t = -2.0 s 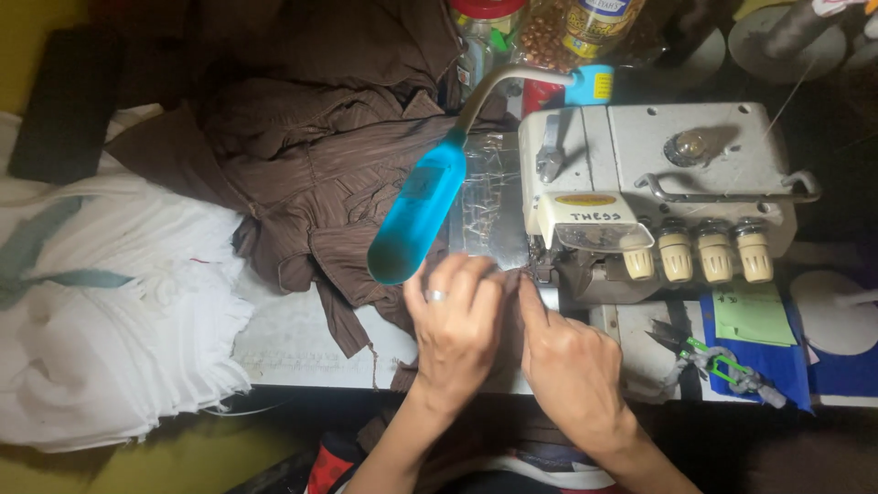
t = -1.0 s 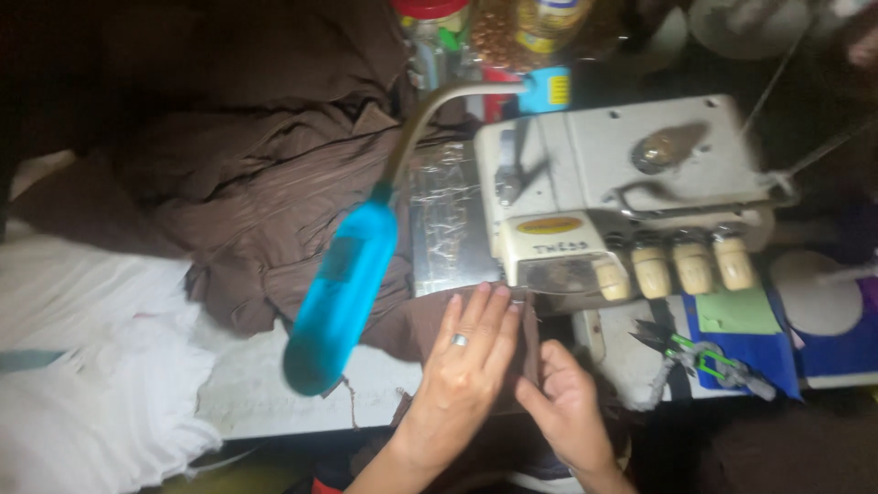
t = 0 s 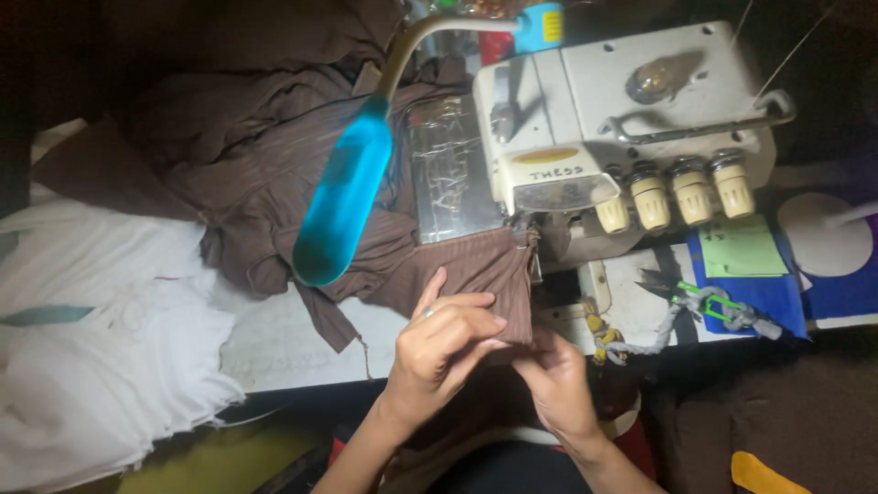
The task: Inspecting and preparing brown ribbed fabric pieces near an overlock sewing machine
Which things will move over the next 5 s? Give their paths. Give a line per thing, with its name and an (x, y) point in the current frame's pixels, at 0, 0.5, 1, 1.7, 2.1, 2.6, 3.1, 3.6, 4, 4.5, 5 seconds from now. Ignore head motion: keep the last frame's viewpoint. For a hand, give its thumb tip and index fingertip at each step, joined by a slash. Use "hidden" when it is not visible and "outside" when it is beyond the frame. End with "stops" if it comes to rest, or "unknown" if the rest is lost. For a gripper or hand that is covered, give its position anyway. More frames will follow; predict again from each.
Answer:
brown ribbed garment: (460, 274) (461, 276) (463, 275) (462, 270) (445, 284) (459, 287) (450, 290) (460, 285) (465, 289) (463, 283) (456, 261)
left hand: (498, 341)/(496, 333) (510, 345)/(518, 313) (507, 338)/(515, 337) (519, 340)/(494, 340) (421, 360)/(422, 348) (440, 365)/(440, 347) (476, 367)/(476, 352) (516, 369)/(508, 363) (508, 377)/(527, 355) (517, 378)/(532, 355) (502, 329)/(512, 311)
right hand: (508, 357)/(514, 344) (597, 321)/(515, 314) (517, 360)/(521, 327) (538, 360)/(524, 340) (536, 344)/(532, 342) (537, 344)/(532, 342) (535, 342)/(530, 340) (531, 344)/(536, 352) (541, 347)/(530, 344) (540, 352)/(536, 353) (533, 317)/(530, 333)

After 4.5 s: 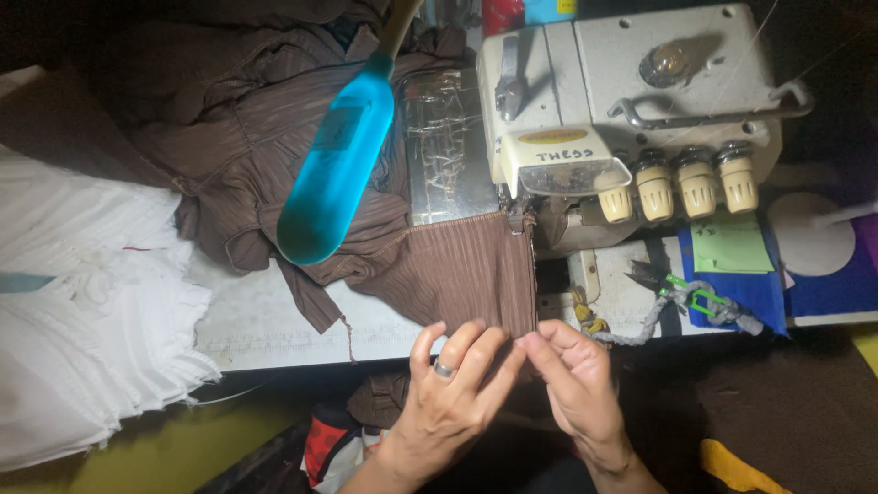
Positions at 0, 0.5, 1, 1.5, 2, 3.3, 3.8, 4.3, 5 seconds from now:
brown ribbed garment: (453, 268) (446, 245) (426, 187) (381, 258) (406, 245) (409, 228) (431, 234) (427, 173) (422, 145)
left hand: (506, 368)/(522, 345) (492, 316)/(503, 299) (473, 256)/(493, 222) (452, 214)/(452, 167) (502, 312)/(504, 243) (503, 301)/(529, 222) (511, 325)/(530, 310) (424, 261)/(488, 256) (420, 225)/(435, 202)
right hand: (528, 341)/(523, 341) (522, 305)/(518, 321) (525, 243)/(519, 280) (459, 332)/(458, 289) (522, 343)/(526, 304) (559, 357)/(556, 359) (568, 373)/(584, 383) (522, 338)/(520, 342) (507, 358)/(537, 380)

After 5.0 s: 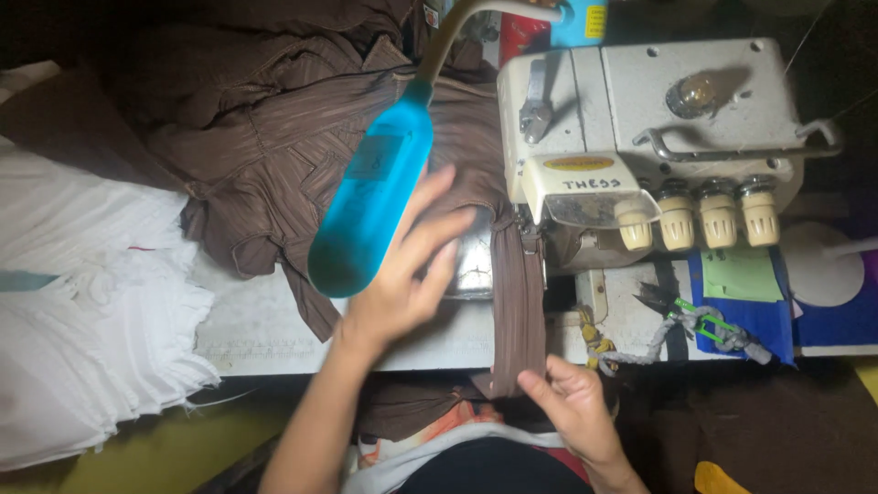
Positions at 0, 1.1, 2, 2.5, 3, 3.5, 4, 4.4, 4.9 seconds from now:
brown ribbed garment: (453, 158) (424, 177) (451, 140) (404, 188) (400, 188) (407, 189) (372, 189) (368, 189) (353, 186)
left hand: (451, 242)/(468, 220) (506, 448)/(505, 420) (490, 221)/(493, 172) (547, 418)/(533, 384) (515, 410)/(524, 412) (535, 445)/(543, 431) (536, 406)/(540, 378) (521, 334)/(520, 297) (511, 255)/(491, 202)
right hand: (523, 376)/(553, 401) (529, 491)/(548, 441) (516, 394)/(557, 413) (531, 383)/(535, 344) (551, 399)/(538, 352) (547, 430)/(549, 380) (536, 411)/(562, 384) (528, 358)/(543, 334) (536, 293)/(532, 276)

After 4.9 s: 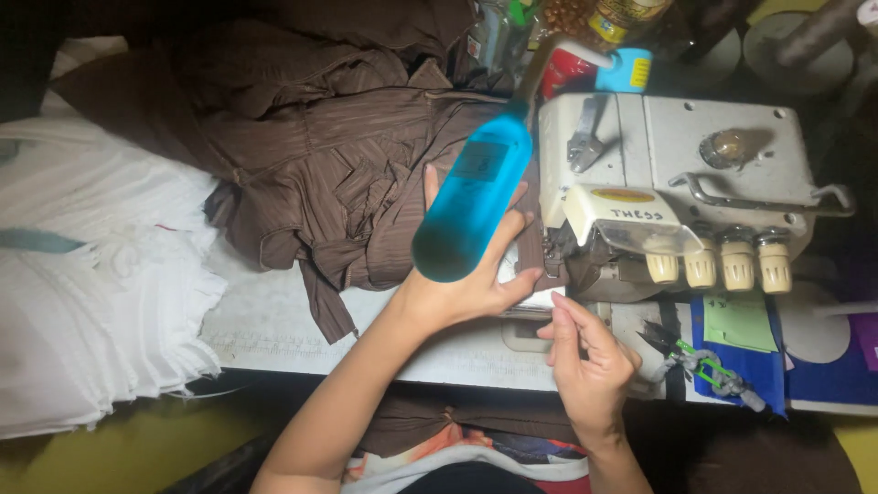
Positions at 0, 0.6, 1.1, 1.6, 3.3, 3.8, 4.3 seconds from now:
brown ribbed garment: (391, 192) (355, 174) (370, 187) stops
brown ribbed garment: hidden hidden hidden hidden (630, 450) (545, 402) (520, 395)
left hand: (539, 273)/(525, 222) (421, 191)/(436, 137) (408, 275)/(408, 238) unknown
right hand: (558, 313)/(555, 296) (559, 360)/(554, 346) (699, 456)/(694, 446) outside unknown

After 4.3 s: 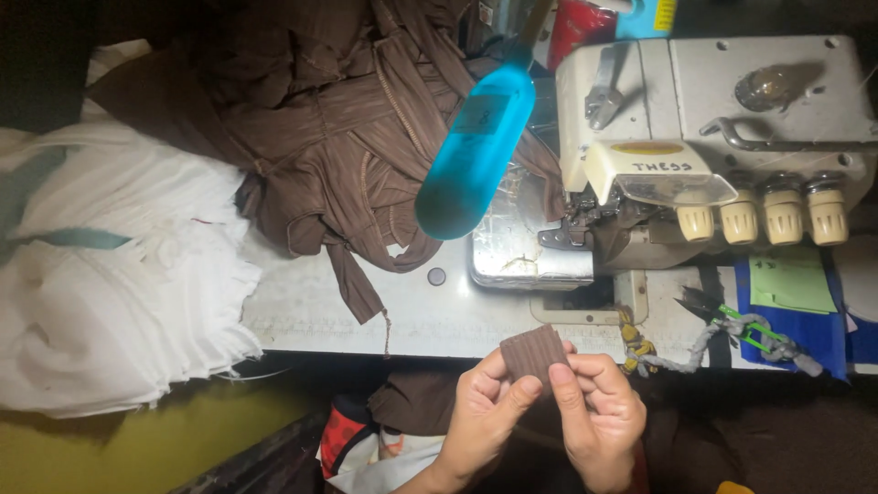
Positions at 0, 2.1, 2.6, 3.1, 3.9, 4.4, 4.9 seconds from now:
brown ribbed garment: (532, 360) (583, 289) (591, 306) (575, 297) (566, 289) (560, 349) (566, 358)
left hand: (538, 383)/(553, 347) (574, 300)/(596, 258) (587, 290)/(583, 247) (576, 206)/(552, 167) (512, 116)/(515, 92) (526, 420)/(528, 408) (538, 432)/(525, 436)

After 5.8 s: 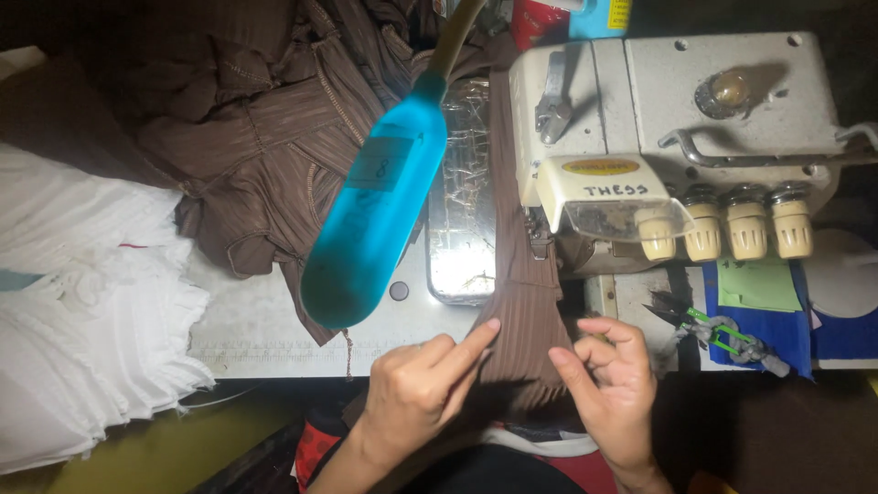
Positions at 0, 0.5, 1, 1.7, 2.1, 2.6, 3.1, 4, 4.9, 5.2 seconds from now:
brown ribbed garment: (521, 329) (504, 311) (496, 305) (496, 325) (510, 321) (494, 296) (474, 267) (456, 267) (448, 284) (456, 279)
left hand: (479, 352)/(493, 321) (478, 290)/(474, 235) (550, 410)/(518, 358) (545, 399)/(554, 384) (569, 390)/(577, 378) (540, 354)/(553, 334) (500, 291)/(523, 266) (426, 310)/(392, 265) (457, 264)/(454, 200) (472, 237)/(492, 177)
right hand: (558, 353)/(583, 328) (548, 314)/(577, 285) (557, 351)/(561, 319) (553, 365)/(551, 327) (583, 372)/(562, 338) (560, 361)/(552, 368) (546, 282)/(554, 318) (522, 337)/(509, 307) (501, 353)/(529, 355) (498, 367)/(510, 320)

